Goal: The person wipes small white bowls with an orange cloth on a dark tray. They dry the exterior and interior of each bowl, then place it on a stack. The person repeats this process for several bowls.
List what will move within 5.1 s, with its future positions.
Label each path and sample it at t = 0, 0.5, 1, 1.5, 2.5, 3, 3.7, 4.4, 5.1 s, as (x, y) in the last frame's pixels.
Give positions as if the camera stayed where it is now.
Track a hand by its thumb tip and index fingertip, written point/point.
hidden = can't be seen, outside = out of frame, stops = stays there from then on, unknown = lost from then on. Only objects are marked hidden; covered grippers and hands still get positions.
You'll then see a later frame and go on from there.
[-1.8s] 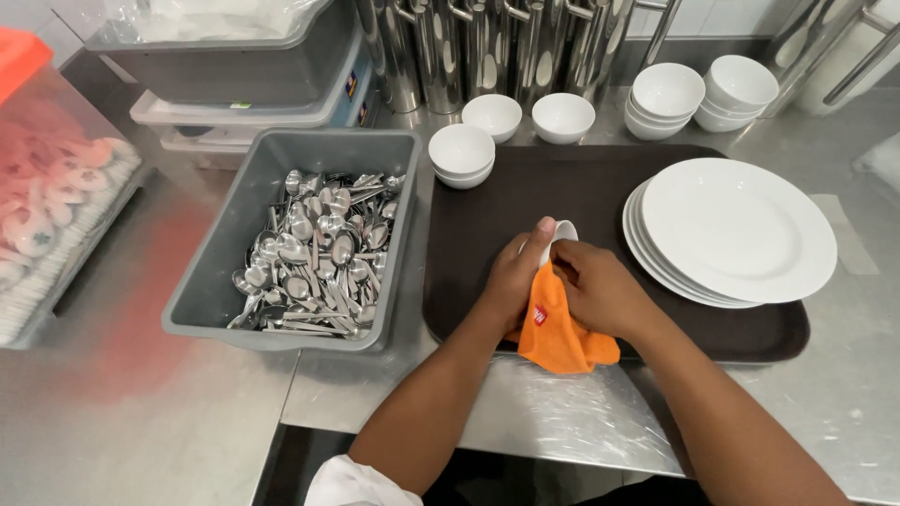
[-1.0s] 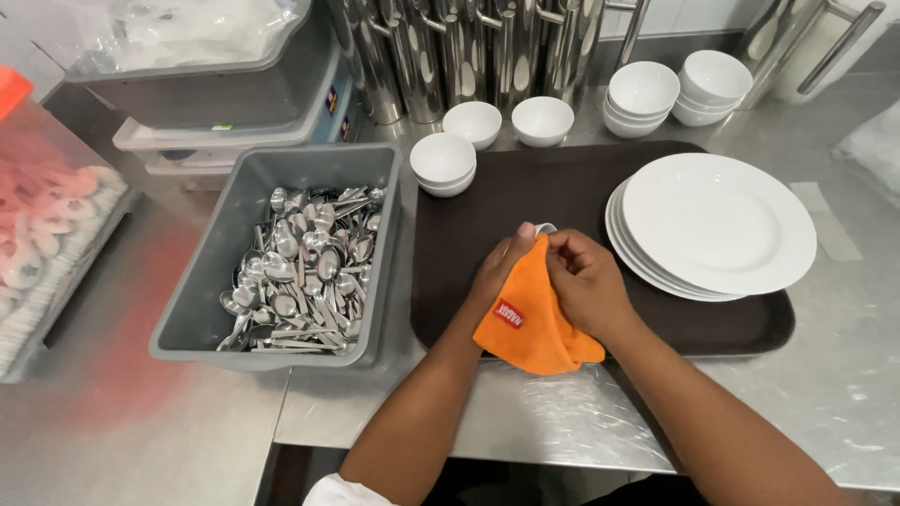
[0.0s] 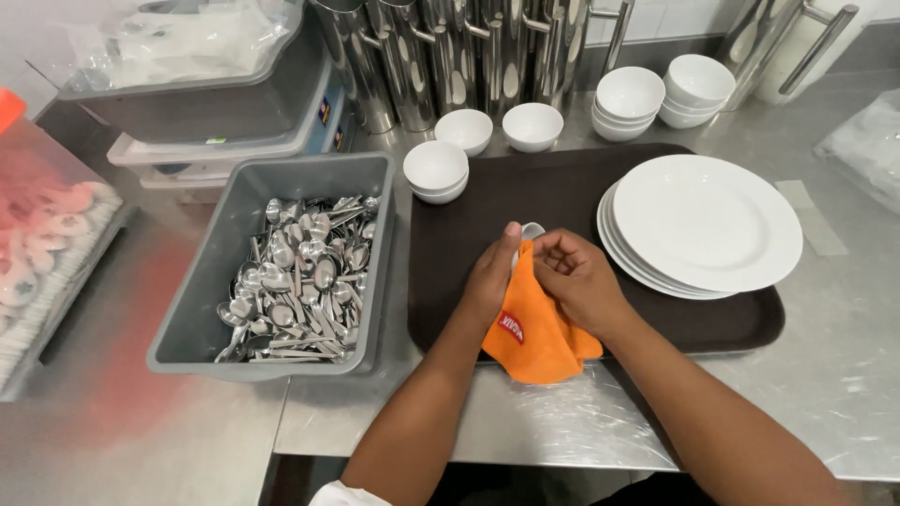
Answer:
left hand: (510, 235)/(539, 257) (527, 232)/(537, 271) (534, 233)/(537, 248) (529, 231)/(541, 261) (520, 241)/(537, 269) (521, 235)/(540, 261) (533, 224)/(539, 238) (519, 231)/(531, 245) (530, 231)/(539, 251)
right hand: (533, 268)/(530, 251) (531, 273)/(533, 262) (534, 270)/(533, 261) (527, 269)/(530, 263) (529, 286)/(529, 280) (527, 278)/(545, 278) (527, 256)/(528, 247) (522, 279)/(520, 275) (525, 247)/(552, 228)

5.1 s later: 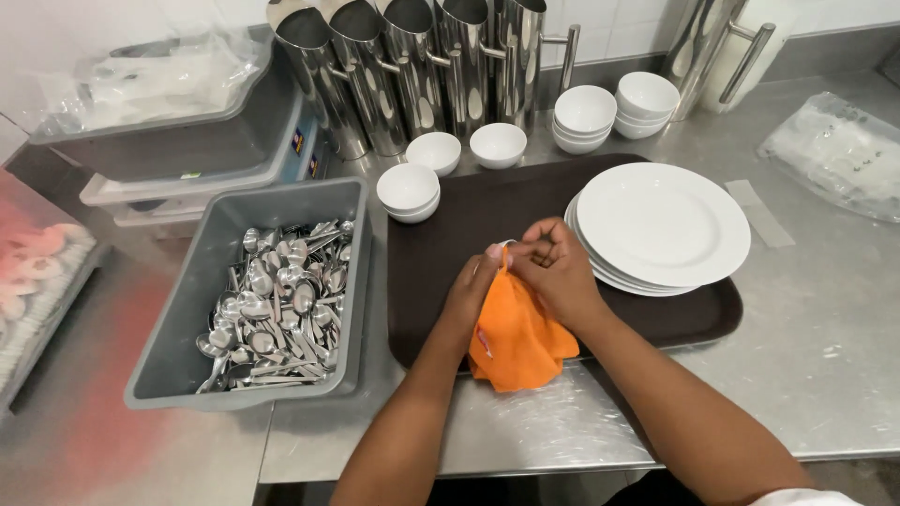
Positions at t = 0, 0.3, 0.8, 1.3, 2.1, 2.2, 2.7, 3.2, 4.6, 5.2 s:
small white bowl: (503, 253) (493, 263) (496, 261) (497, 260) (495, 267) (498, 266) (499, 265) (499, 265) (480, 259) (498, 260)
left hand: (501, 243)/(512, 262) (484, 242)/(514, 268) (482, 250)/(508, 276) (488, 244)/(495, 270) (484, 248)/(506, 271) (482, 250)/(509, 279) (482, 253)/(509, 275) (487, 253)/(512, 274) (459, 236)/(500, 236) (512, 265)/(487, 228)
right hand: (498, 259)/(523, 240) (499, 290)/(503, 271) (502, 289)/(508, 284) (500, 289)/(516, 287) (505, 279)/(524, 287) (507, 294)/(530, 296) (506, 293)/(530, 291) (507, 287)/(531, 286) (457, 338)/(470, 259) (537, 259)/(542, 234)

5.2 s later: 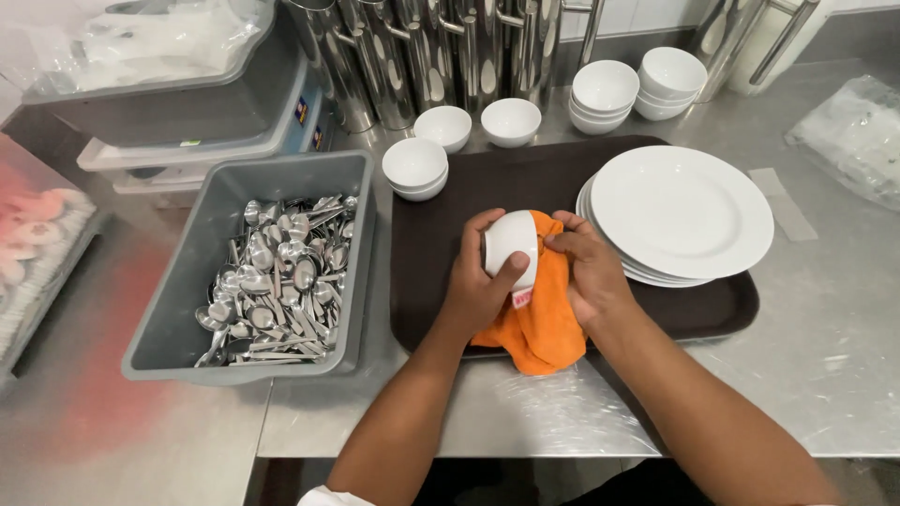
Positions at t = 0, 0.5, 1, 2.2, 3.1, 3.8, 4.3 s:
small white bowl: (509, 246) (484, 243) (503, 254) (506, 261) (493, 260) (502, 260) (506, 262)
orange cloth: (540, 309) (521, 329) (527, 329) (525, 335) (521, 321) (522, 330) (521, 334)
left hand: (524, 252)/(499, 211) (455, 231)/(498, 230) (481, 225)/(499, 242) (495, 221)/(510, 253) (487, 214)/(526, 242) (497, 220)/(532, 235) (498, 226)/(522, 241)
right hand: (549, 246)/(555, 220) (494, 299)/(477, 268) (518, 276)/(510, 251) (514, 261)/(519, 246) (515, 245)/(513, 235) (517, 267)/(518, 260) (515, 266)/(512, 255)

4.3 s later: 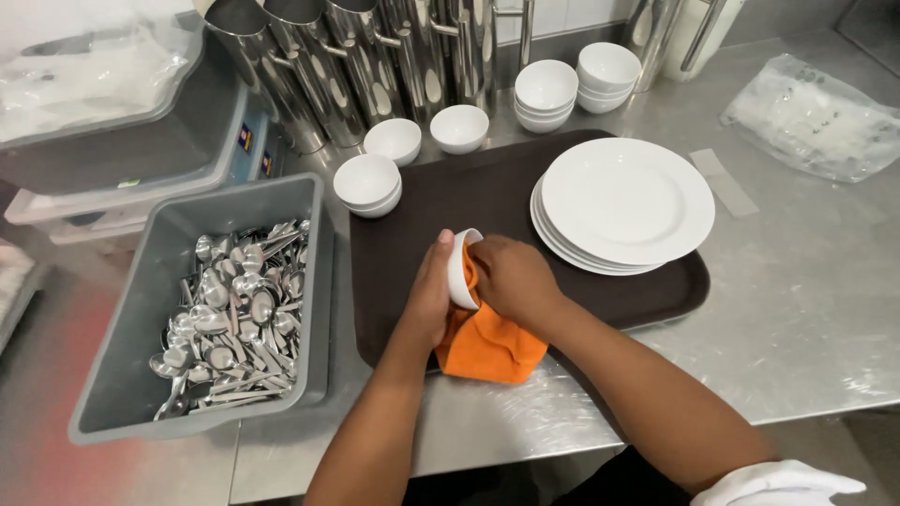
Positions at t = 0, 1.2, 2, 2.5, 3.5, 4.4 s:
orange cloth: (489, 337) (492, 342) (491, 337) (506, 294) (506, 314) (500, 309)
left hand: (449, 234)/(477, 245) (452, 238)/(485, 255) (464, 234)/(480, 258) (439, 220)/(470, 235) (462, 241)/(455, 231) (451, 232)/(454, 239)
right hand: (476, 270)/(472, 260) (474, 291)/(459, 297) (476, 272)/(483, 263) (509, 222)/(508, 220) (501, 242)/(490, 242) (485, 259)/(482, 231)

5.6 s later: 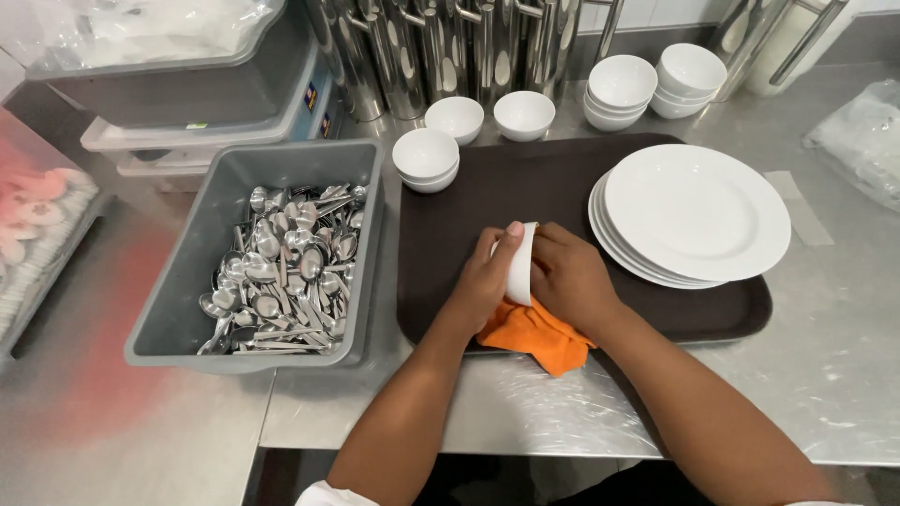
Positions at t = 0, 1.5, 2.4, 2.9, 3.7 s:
left hand: (513, 225)/(519, 248) (508, 212)/(535, 238) (493, 211)/(515, 256) (496, 208)/(521, 250) (505, 222)/(515, 246)
right hand: (527, 259)/(524, 255) (520, 258)/(510, 247) (517, 278)/(511, 263) (515, 274)/(516, 253) (529, 247)/(542, 234)

